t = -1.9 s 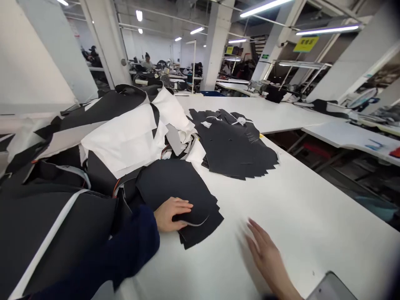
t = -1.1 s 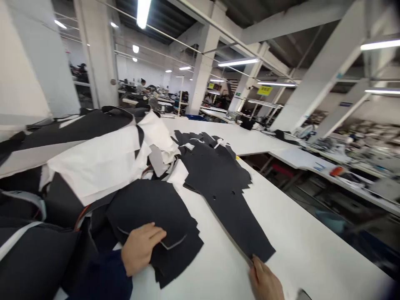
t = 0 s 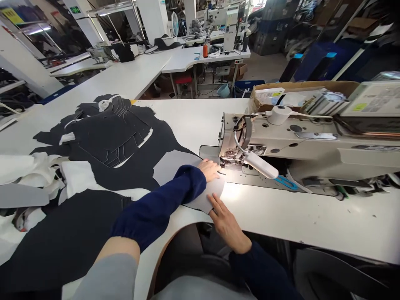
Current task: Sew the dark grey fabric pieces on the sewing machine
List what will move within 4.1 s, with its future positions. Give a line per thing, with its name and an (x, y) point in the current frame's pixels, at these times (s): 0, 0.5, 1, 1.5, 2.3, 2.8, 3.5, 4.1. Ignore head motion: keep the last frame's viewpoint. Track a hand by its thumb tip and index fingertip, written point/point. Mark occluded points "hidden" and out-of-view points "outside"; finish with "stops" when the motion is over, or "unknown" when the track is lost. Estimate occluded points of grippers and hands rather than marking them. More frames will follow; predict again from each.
rounded dark fabric piece with light grey back: (186, 177) (184, 172) (190, 167) (190, 166) (190, 166) (191, 160) (190, 157) (192, 152)
long curved dark grey fabric panel: (147, 169) (146, 164) (151, 160) (151, 159) (155, 155) (154, 155) (153, 158) (152, 158)
left hand: (221, 177)/(218, 173) (216, 167)/(215, 167) (220, 163)/(217, 161) (220, 160)/(217, 160) (202, 189)/(216, 186) (209, 177)/(221, 173) (209, 179)/(219, 174) (214, 168)/(219, 166)
right hand: (217, 214)/(211, 217) (211, 205)/(205, 202) (217, 196)/(210, 194) (217, 195)/(210, 194) (206, 206)/(206, 195) (212, 190)/(213, 181) (222, 188)/(218, 184) (225, 179)/(218, 172)

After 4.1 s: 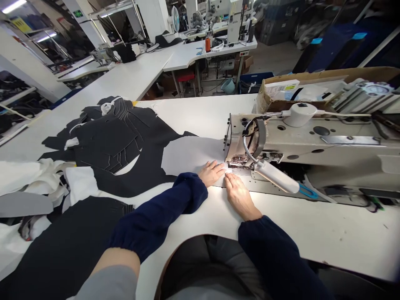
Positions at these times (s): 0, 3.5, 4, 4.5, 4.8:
rounded dark fabric piece with light grey back: (72, 233) (72, 233) (72, 233) (81, 231) (87, 220)
left hand: (219, 174)/(224, 171) outside (121, 244)/(108, 229) (101, 219)/(114, 208) (117, 210)/(122, 200)

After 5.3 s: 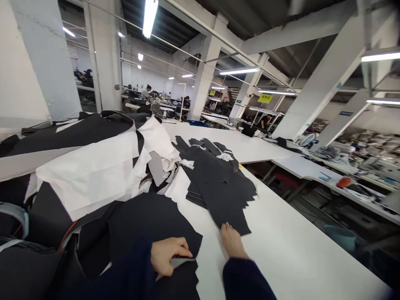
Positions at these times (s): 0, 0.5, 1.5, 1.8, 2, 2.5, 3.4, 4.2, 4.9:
rounded dark fabric piece with light grey back: (153, 227) (250, 264) outside outside outside outside outside outside outside
long curved dark grey fabric panel: (216, 185) (202, 206) (231, 268) (228, 252) (228, 252) (230, 254) (238, 259) (234, 254) (234, 255)
left hand: (172, 275)/(193, 263) outside outside outside outside outside outside outside outside
right hand: (228, 228)/(221, 223) outside unknown

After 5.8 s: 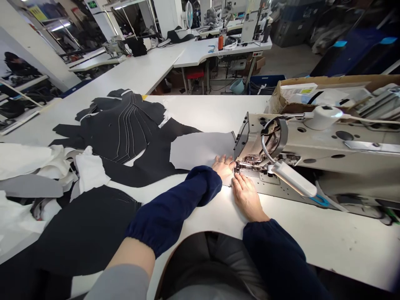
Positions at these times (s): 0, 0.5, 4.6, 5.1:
long curved dark grey fabric panel: hidden hidden (124, 133) (111, 146)
fanned stack of dark grey fabric panels: (118, 125) (118, 125) (132, 123) (124, 132)
left hand: (231, 167)/(233, 163) (234, 167)/(236, 164) (137, 161)/(137, 159) (132, 177)/(134, 165)
right hand: (235, 185)/(232, 179) (236, 186)/(233, 179) (163, 155)/(166, 146) unknown

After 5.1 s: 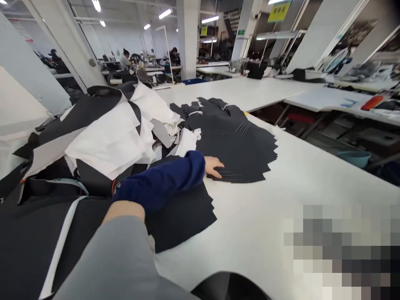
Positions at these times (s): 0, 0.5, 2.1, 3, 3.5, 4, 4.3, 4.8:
rounded dark fabric piece with light grey back: (172, 204) (172, 204) (309, 287) (298, 251) (298, 242) (305, 242) (312, 245) (314, 246)
long curved dark grey fabric panel: (228, 148) (228, 150) (262, 200) (264, 192) (267, 189) (270, 189) (281, 193) (288, 198)
left hand: (220, 179)/(222, 170) (186, 221)/(202, 205) outside (325, 273)/(316, 263) (322, 264)/(314, 255) (334, 264)/(328, 258) (335, 292)/(341, 281) (298, 276)/(315, 292)

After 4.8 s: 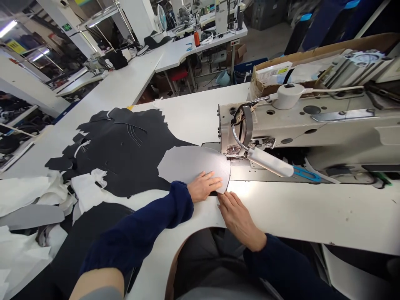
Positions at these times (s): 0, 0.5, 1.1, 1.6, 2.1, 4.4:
rounded dark fabric piece with light grey back: (193, 168) (193, 161) (192, 159) (193, 155) (192, 152) hidden
left hand: (209, 188)/(222, 185) (214, 176)/(226, 171) (213, 177)/(224, 171) (218, 168)/(224, 164) (219, 160)/(223, 156) (189, 250)/(193, 229)
right hand: (221, 205)/(217, 199) (228, 187)/(222, 181) (232, 185)/(226, 180) (229, 178)/(224, 173) (228, 178)/(225, 172) unknown

